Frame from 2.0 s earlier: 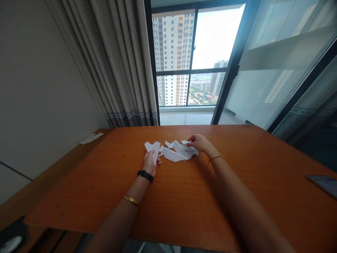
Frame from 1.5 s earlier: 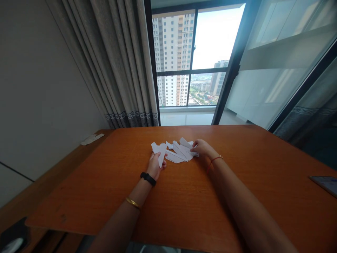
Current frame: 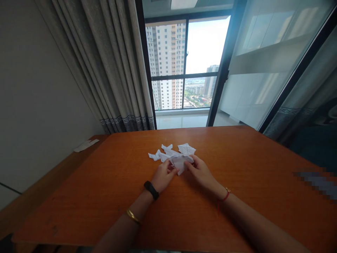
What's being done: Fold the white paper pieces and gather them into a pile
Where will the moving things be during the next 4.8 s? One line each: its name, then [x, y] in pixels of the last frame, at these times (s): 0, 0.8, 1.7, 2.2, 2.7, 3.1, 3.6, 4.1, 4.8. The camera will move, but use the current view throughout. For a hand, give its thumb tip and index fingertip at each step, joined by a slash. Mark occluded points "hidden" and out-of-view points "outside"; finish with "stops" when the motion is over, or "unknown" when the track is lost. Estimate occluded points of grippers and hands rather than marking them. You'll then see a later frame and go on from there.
left hand: [180, 170]/[178, 163] [178, 166]/[176, 158] [180, 174]/[179, 173] [180, 170]/[180, 170] [177, 169]/[177, 159] [178, 169]/[178, 160] [176, 165]/[175, 159] [174, 162]/[172, 156] [178, 165]/[173, 165]
right hand: [184, 162]/[184, 163] [179, 170]/[179, 166] [180, 166]/[183, 174] [187, 159]/[191, 165] [187, 162]/[189, 163] [185, 163]/[186, 162] [184, 165]/[185, 165] [184, 164]/[185, 166] [183, 163]/[184, 161]

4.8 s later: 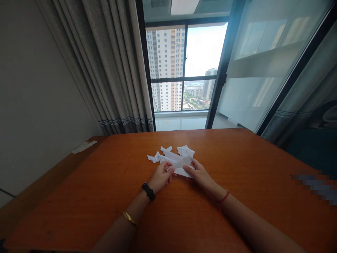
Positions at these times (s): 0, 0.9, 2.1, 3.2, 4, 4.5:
white folded paper triangle stack: [182, 167] [184, 165] [182, 166] [184, 167] [204, 138] [208, 139]
left hand: [177, 167]/[173, 167] [177, 170]/[175, 178] [178, 169]/[176, 176] [178, 170]/[176, 178] [174, 165]/[175, 169] [176, 168]/[176, 174]
right hand: [183, 165]/[183, 163] [185, 164]/[186, 162] [185, 166]/[185, 168] [185, 167]/[185, 170] [206, 139]/[207, 141] [210, 138]/[217, 137]

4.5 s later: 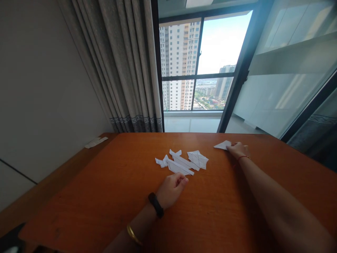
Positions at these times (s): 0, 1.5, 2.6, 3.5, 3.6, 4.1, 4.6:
long folded white paper: [184, 163] [154, 161] [105, 218] [126, 204] [138, 188] [173, 162] [169, 161]
long folded white paper: hidden [181, 163] [181, 153] [187, 156] [187, 152] [173, 150] [169, 156]
left hand: [187, 179]/[186, 185] [157, 158]/[158, 155] [194, 193]/[196, 191] [114, 209]/[117, 203] [134, 191]/[133, 188] [178, 167]/[173, 163] [174, 163]/[173, 161]
right hand: [226, 145]/[234, 144] [187, 165]/[188, 164] [189, 154]/[189, 150] [197, 157]/[192, 154] [197, 154]/[193, 151] [184, 152]/[181, 148] [179, 158]/[177, 155]

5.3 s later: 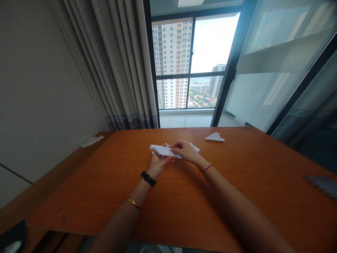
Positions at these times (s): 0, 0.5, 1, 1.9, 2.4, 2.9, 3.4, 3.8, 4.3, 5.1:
long folded white paper: [164, 151] [155, 151] [164, 152] [164, 152] [299, 130] [172, 161] [174, 160] [191, 156] [213, 147] [220, 147]
long folded white paper: [164, 150] [154, 150] [163, 151] [163, 152] [299, 130] [172, 161] [173, 160] [191, 156] [213, 147] [220, 147]
long folded white paper: hidden [175, 153] [176, 137] [164, 154] [298, 130] [172, 161] [173, 160] [191, 156] [213, 147] [220, 147]
left hand: [173, 156]/[166, 146] [161, 152]/[157, 147] [168, 152]/[164, 147] [174, 158]/[169, 146] [173, 155]/[170, 149] [171, 163]/[173, 156] [171, 163]/[172, 164] [172, 159]/[170, 149] [174, 162]/[173, 157] [174, 163]/[175, 161]
right hand: [172, 150]/[171, 149] [180, 154]/[181, 153] [182, 138]/[183, 136] [172, 153]/[175, 155] [292, 112]/[257, 116] [178, 159]/[179, 158] [178, 160]/[178, 156] [195, 151]/[196, 152] [218, 144]/[216, 146] [198, 144]/[201, 143]

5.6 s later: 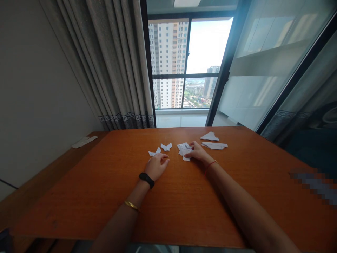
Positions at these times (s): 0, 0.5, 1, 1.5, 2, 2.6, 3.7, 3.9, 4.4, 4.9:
white paper butterfly: [155, 153] [159, 155] [160, 160] [164, 161] [173, 167] [173, 162] [175, 162] [176, 163] [174, 163] [173, 160]
white paper butterfly: [166, 147] [166, 147] [165, 146] [176, 152] [179, 161] [174, 161] [176, 162] [177, 163] [175, 163] [173, 160]
left hand: [168, 159]/[168, 157] [158, 158]/[157, 159] [162, 163]/[159, 159] [163, 162]/[163, 159] [174, 173]/[173, 165] [172, 164]/[171, 151] [175, 166]/[172, 161] [176, 168]/[173, 162] [174, 167]/[172, 165] [174, 160]/[171, 161]
right hand: [185, 156]/[189, 146] [190, 157]/[191, 149] [165, 148]/[166, 145] [179, 153]/[177, 148] [177, 164]/[176, 155] [177, 164]/[178, 162] [178, 169]/[177, 155] [179, 166]/[176, 156] [179, 165]/[176, 163] [180, 159]/[179, 154]

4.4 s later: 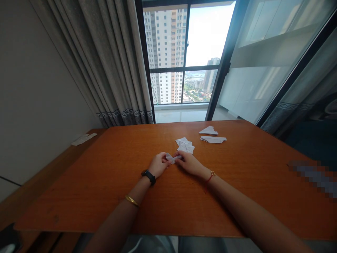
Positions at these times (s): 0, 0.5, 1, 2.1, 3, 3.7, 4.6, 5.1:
white paper butterfly: [172, 158] [171, 155] [165, 150] [162, 149] [174, 155] [174, 153] [177, 157] [176, 156]
white paper butterfly: [173, 158] [171, 155] [165, 150] [161, 149] [174, 155] [174, 153] [177, 157] [176, 156]
white paper butterfly: [185, 156] [185, 156] [185, 156] [185, 156] [177, 155] [176, 153] [178, 157] [176, 156]
left hand: [172, 162]/[170, 160] [172, 155]/[169, 156] [166, 150]/[165, 150] [163, 149]/[163, 148] [178, 157]/[177, 153] [174, 151]/[176, 151] [178, 162]/[177, 153] [181, 158]/[179, 159]
right hand: [177, 160]/[174, 159] [178, 154]/[177, 149] [190, 148]/[194, 146] [188, 145]/[189, 143] [179, 157]/[176, 150] [177, 153]/[179, 150] [179, 157]/[182, 161] [176, 156]/[179, 159]

